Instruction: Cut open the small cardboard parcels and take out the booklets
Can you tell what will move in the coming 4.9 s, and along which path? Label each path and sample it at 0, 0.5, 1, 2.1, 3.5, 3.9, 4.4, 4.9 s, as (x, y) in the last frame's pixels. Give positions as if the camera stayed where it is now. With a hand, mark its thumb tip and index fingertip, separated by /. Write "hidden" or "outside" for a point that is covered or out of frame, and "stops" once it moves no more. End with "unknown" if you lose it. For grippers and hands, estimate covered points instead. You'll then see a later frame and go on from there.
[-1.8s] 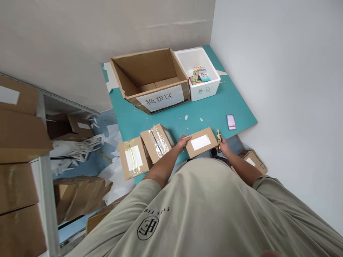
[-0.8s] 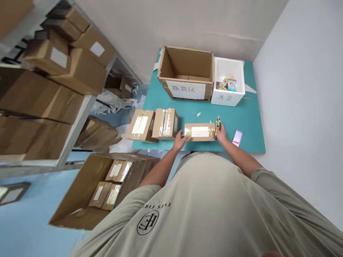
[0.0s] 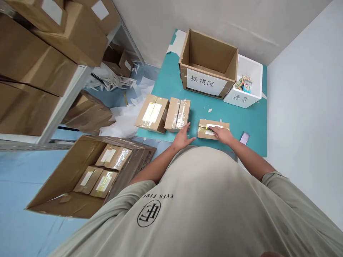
small cardboard parcel with white label: (213, 129) (214, 131) (213, 129) (212, 129) (206, 127) (206, 128) (207, 128) (209, 130)
yellow and black utility knife: (211, 129) (211, 130) (211, 128) (235, 131) (230, 133) (227, 135) (230, 136) (230, 139)
left hand: (197, 139)/(190, 123) (203, 142)/(204, 120) (202, 138)/(206, 118) (199, 138)/(204, 119) (210, 127)/(213, 120) (210, 128)/(212, 120) (210, 128)/(213, 121) (214, 133)/(214, 134)
right hand: (214, 133)/(208, 127) (216, 134)/(208, 129) (216, 130)/(208, 126) (240, 134)/(231, 130) (231, 136)/(229, 130) (227, 136)/(225, 131) (230, 137)/(226, 132) (230, 139)/(227, 134)

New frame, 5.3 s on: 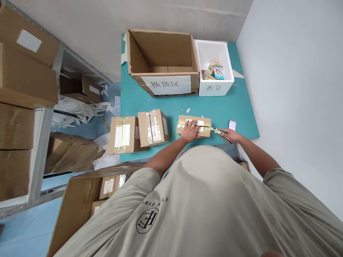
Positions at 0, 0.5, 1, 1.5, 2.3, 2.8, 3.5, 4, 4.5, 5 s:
small cardboard parcel with white label: (194, 126) (195, 126) (197, 126) (195, 126) (190, 125) (189, 132) stops
yellow and black utility knife: (221, 133) (221, 134) (232, 140) (226, 133) (228, 130) (228, 131) (212, 130) (217, 131) (217, 130) (220, 128)
left hand: (200, 137)/(200, 128) (201, 136)/(202, 127) (194, 137)/(201, 132) (209, 130)/(200, 117) (193, 128)/(179, 122) (187, 134)/(188, 120) (190, 132)/(191, 124) (191, 133)/(191, 124) (190, 132)/(191, 124) (188, 129)/(189, 126)
right hand: (219, 134)/(217, 130) (219, 135)/(218, 131) (230, 138)/(230, 133) (223, 132)/(224, 127) (225, 129)/(223, 125) (226, 131)/(224, 126) (217, 132)/(209, 129) (223, 134)/(214, 130) (221, 134)/(212, 129) (222, 131)/(216, 125)

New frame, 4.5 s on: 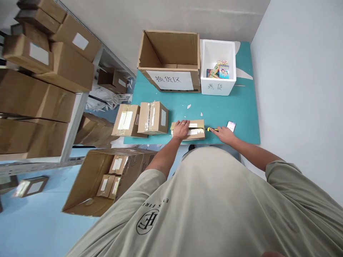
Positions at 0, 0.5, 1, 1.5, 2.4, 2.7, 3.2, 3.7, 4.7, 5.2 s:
small cardboard parcel with white label: (188, 130) (188, 128) (189, 128) (187, 128) (187, 128) (187, 129) (183, 127) (174, 129) stops
yellow and black utility knife: (213, 130) (217, 128) (213, 127) (213, 131) (218, 131) (216, 133) (210, 133) (204, 136) stops
white foam wrapping sheet: hidden hidden hidden hidden hidden hidden (191, 133) (191, 133) (200, 131) (200, 133)
left hand: (188, 128)/(190, 120) (186, 125)/(188, 122) (190, 133)/(190, 130) (194, 138)/(191, 131) (191, 136)/(188, 131) (185, 140)/(182, 132) (182, 138)/(184, 140) (188, 141)/(191, 140) (191, 135)/(197, 126) (193, 138)/(197, 131)
right hand: (217, 134)/(210, 129) (219, 131)/(214, 125) (215, 129)/(209, 125) (213, 134)/(208, 130) (216, 128)/(216, 129) (215, 131)/(214, 132) (210, 129)/(209, 125) (196, 136)/(199, 138) (212, 134)/(217, 124) (209, 136)/(208, 134)

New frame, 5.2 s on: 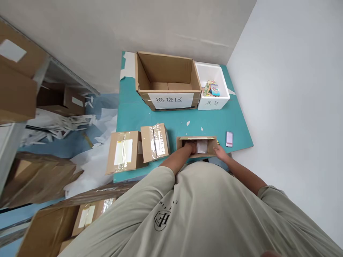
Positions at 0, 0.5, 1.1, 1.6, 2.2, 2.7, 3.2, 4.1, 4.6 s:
small cardboard parcel with white label: (198, 147) (197, 147) (207, 130) (206, 118) (209, 116) stops
white foam wrapping sheet: (202, 146) (202, 147) (183, 132) (190, 139) (185, 119) (188, 118) (79, 147) hidden hidden
pink booklet with picture cover: hidden hidden (181, 140) (183, 145) (187, 132) (193, 133) (203, 129) (202, 120) (203, 121)
left hand: (194, 152)/(196, 145) (197, 150)/(198, 149) (178, 132)/(175, 132) (183, 141)/(179, 140) (179, 127)/(180, 127) (176, 121)/(176, 122) (98, 119)/(81, 118) (200, 128)/(192, 128) (214, 131)/(199, 119)
right hand: (212, 147)/(210, 145) (212, 146)/(210, 143) (218, 134)/(219, 132) (216, 123)/(218, 123) (195, 141)/(194, 137) (194, 138)/(195, 133) (204, 133)/(205, 131) (214, 115)/(210, 111) (213, 114)/(197, 116)

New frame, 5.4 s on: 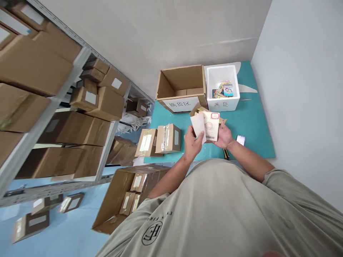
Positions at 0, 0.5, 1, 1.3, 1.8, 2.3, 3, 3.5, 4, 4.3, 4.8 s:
pink booklet with picture cover: (208, 126) (207, 126) (207, 124) (204, 123) (194, 123) (190, 123) (197, 120) (198, 120) (197, 121) (199, 122) (199, 123)
left hand: (204, 131)/(198, 128) (205, 130)/(199, 125) (213, 137)/(200, 127) (196, 128)/(189, 124) (178, 125)/(174, 123) (170, 126)/(168, 123) (177, 122)/(174, 121) (178, 122)/(175, 121) (178, 126)/(171, 115) (190, 144)/(190, 120) (185, 125)/(187, 123)
right hand: (217, 118)/(202, 123) (220, 115)/(202, 122) (218, 115)/(201, 120) (215, 114)/(201, 119) (200, 113)/(186, 117) (194, 115)/(182, 119) (200, 111)/(188, 116) (203, 111)/(191, 116) (202, 111)/(189, 116) (203, 112)/(190, 118) (190, 130)/(191, 123)

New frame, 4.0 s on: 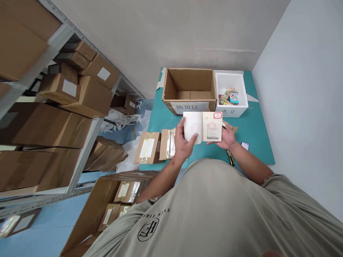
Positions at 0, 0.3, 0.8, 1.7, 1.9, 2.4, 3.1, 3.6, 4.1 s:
small cardboard parcel with white label: (225, 126) (225, 126) (225, 126) (225, 126) (225, 126) (217, 127) (210, 137) (212, 136) (206, 137)
pink booklet with picture cover: (207, 127) (210, 128) (209, 129) (233, 97) stops
left hand: (198, 133)/(188, 120) (212, 152)/(209, 127) (204, 132)/(201, 129) (199, 141)/(195, 136) (199, 143)/(196, 138) (203, 143)/(201, 139) (206, 137)/(205, 136) (207, 142)/(206, 136) (215, 126)/(214, 131)
right hand: (221, 118)/(206, 123) (220, 119)/(206, 124) (207, 137)/(206, 130) (238, 105)/(243, 102) (233, 113)/(237, 111) (226, 133)/(228, 132) (223, 140)/(224, 138) (222, 140)/(223, 138) (212, 141)/(211, 141)

